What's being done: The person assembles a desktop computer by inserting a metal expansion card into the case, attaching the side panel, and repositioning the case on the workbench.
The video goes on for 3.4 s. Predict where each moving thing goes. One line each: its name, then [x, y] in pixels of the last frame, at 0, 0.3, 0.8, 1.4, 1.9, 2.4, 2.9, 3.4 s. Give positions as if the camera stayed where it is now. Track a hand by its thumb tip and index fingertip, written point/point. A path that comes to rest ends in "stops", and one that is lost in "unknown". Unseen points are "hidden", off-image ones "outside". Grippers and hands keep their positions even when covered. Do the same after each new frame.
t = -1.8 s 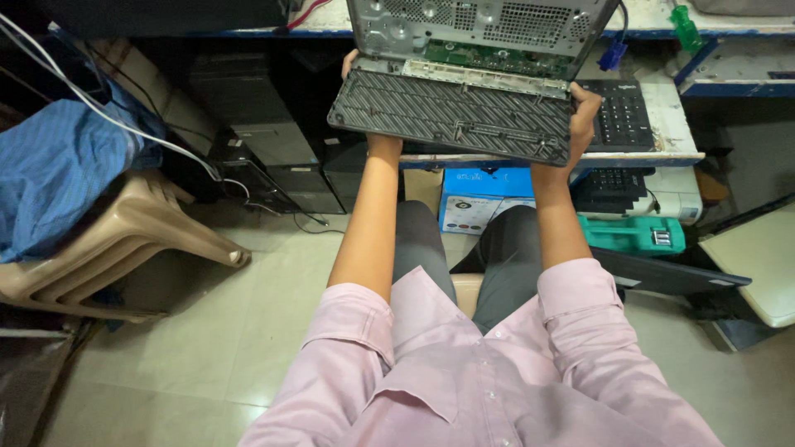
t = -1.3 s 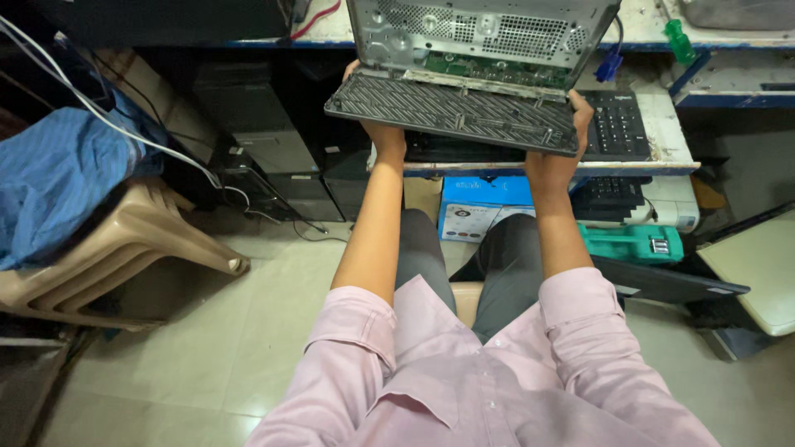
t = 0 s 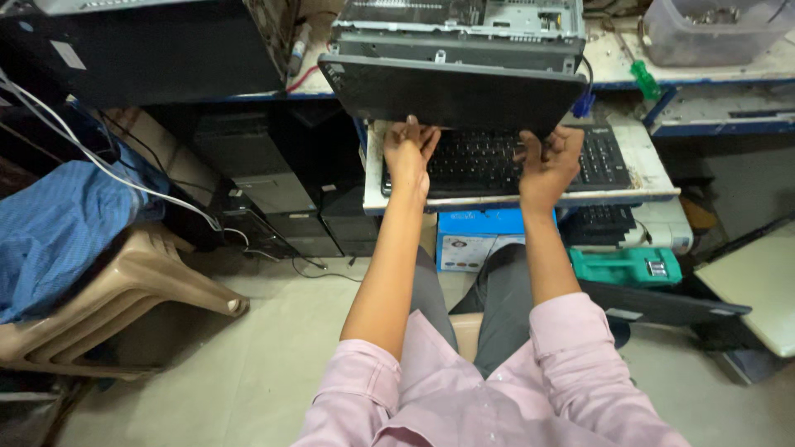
black plastic case panel: [452, 96] [452, 97] [448, 100] [447, 96] [447, 100] [437, 103] [452, 87] [452, 83]
left hand: [413, 118]/[415, 123] [413, 122]/[423, 126] [427, 104]/[446, 112] [393, 71]/[409, 76] [397, 85]/[372, 89] [391, 87]/[331, 106] [393, 51]/[338, 91] [376, 43]/[342, 84]

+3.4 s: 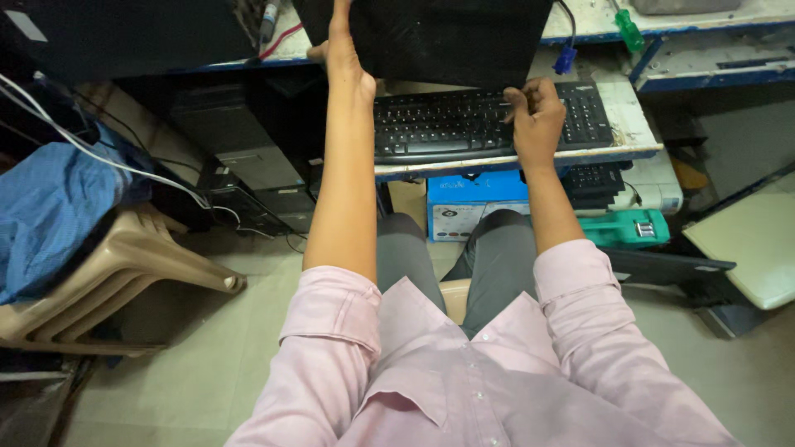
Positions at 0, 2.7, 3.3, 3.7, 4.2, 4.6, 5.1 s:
black plastic case panel: [429, 37] [439, 34] [437, 12] [452, 33] [446, 26] stops
left hand: outside/[316, 46] [356, 27]/outside [363, 11]/outside [363, 37]/outside [343, 83]/[337, 76] stops
right hand: [509, 88]/[518, 96] [530, 35]/outside [495, 2]/outside [535, 63]/[566, 29] [543, 73]/[544, 62] [548, 73]/[548, 66] [534, 75]/[539, 76]

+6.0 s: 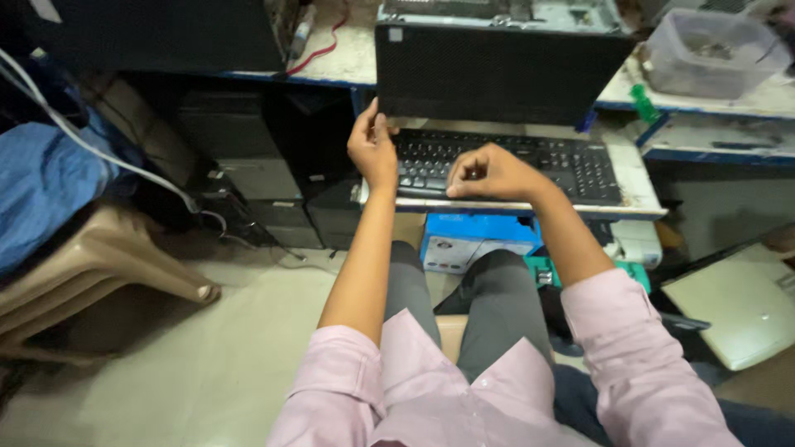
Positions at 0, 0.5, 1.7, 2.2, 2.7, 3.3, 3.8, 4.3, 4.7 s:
black plastic case panel: [497, 75] [493, 63] [474, 64] [504, 65] [500, 68] [499, 69] [500, 67] [499, 67] [479, 69]
right hand: [454, 188]/[461, 189] [422, 125]/[419, 118] [543, 35]/[556, 9] [415, 30]/[461, 16] [383, 23]/[415, 15] [395, 22]/[411, 10] [395, 23]/[411, 11] [398, 25]/[413, 12] [452, 30]/outside

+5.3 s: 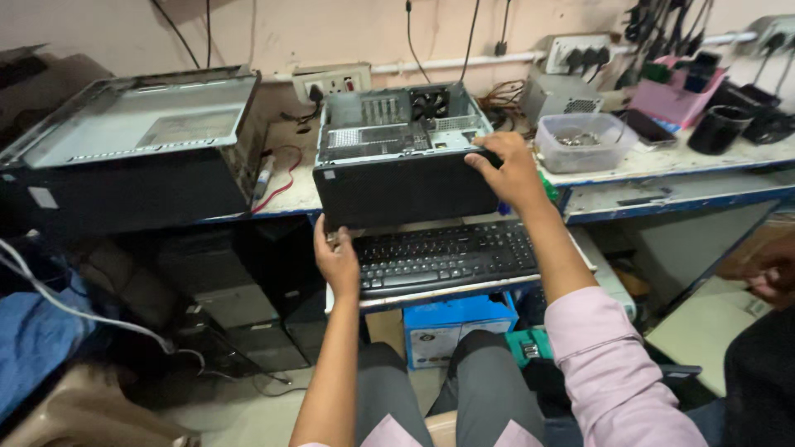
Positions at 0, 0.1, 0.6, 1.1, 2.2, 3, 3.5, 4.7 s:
open desktop computer case: [404, 134] [402, 136] [411, 132] [420, 140] [406, 147] [391, 137] [394, 115] [400, 113]
black plastic case panel: [410, 191] [407, 193] [384, 189] [353, 185] [292, 175] [296, 156] [295, 146] [296, 127]
left hand: [343, 230]/[324, 216] [350, 232]/[317, 217] [385, 226]/[338, 196] [443, 221]/[391, 189] [303, 175]/[289, 165] [304, 160]/[292, 142] [304, 156]/[290, 141] [295, 150]/[296, 147]
right hand: [468, 161]/[476, 142] [465, 165]/[473, 149] [429, 172]/[448, 159] [399, 193]/[413, 175] [460, 188]/[481, 177] [477, 174]/[475, 167] [481, 112]/[473, 96] [451, 104]/[449, 91]

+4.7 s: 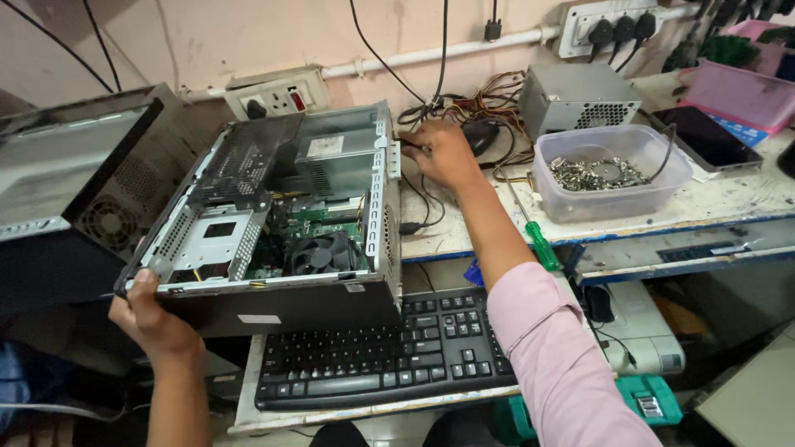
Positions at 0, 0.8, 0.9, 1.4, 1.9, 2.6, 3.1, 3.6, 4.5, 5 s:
open desktop computer case: [292, 214] [268, 228] [265, 229] [263, 231] [275, 244] [278, 252] [279, 250] [282, 251] [277, 250] [278, 244]
black plastic case panel: [155, 236] [142, 262] [138, 265] [133, 269] [147, 271] [148, 282] [152, 266] [152, 263] [145, 268] [146, 270]
VGA cable with blue connector: [475, 273] [475, 273] [475, 273] [475, 273] [475, 273] [437, 280] [450, 305] [422, 289] [420, 293] [440, 284]
black power cable: [410, 142] [413, 134] [416, 134] [407, 125] [409, 142] stops
left hand: [145, 279]/[164, 257] [148, 284]/[147, 255] [146, 285]/[146, 256] [148, 284]/[146, 255] [156, 286]/[150, 260] [155, 302]/[148, 270] [148, 299]/[149, 263] [151, 299]/[151, 260] [149, 295]/[146, 259] [159, 291]/[146, 263]
right hand: [405, 153]/[401, 136] [410, 144]/[404, 133] [409, 144]/[403, 134] [399, 147]/[398, 127] [484, 251]/[502, 253] [441, 291]/[442, 277] [449, 312]/[456, 303] [425, 279]/[431, 286] [424, 283]/[425, 280] [426, 276]/[425, 271]

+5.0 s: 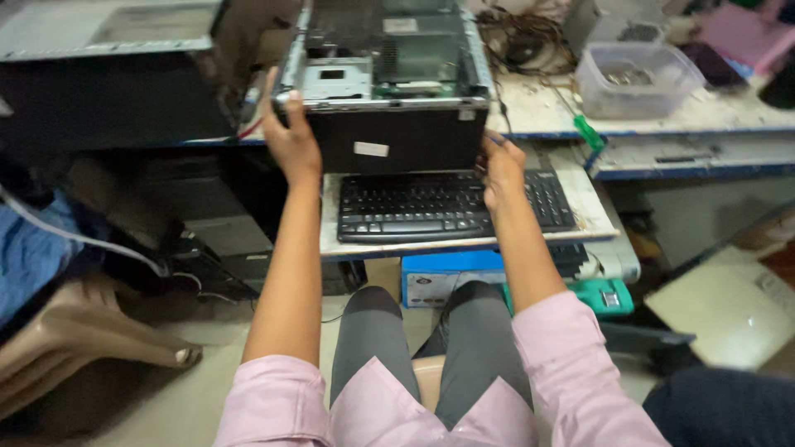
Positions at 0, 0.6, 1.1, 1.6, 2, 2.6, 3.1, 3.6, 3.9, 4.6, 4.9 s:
left hand: [293, 92]/[275, 73] [293, 92]/[274, 70] [295, 123]/[286, 108] [311, 171]/[297, 157] [315, 171]/[298, 159] [313, 172]/[298, 156] [315, 172]/[297, 153] [312, 171]/[295, 161] stops
right hand: [484, 135]/[481, 133] [491, 129]/[490, 132] [491, 147]/[498, 146] [468, 180]/[476, 179] stops

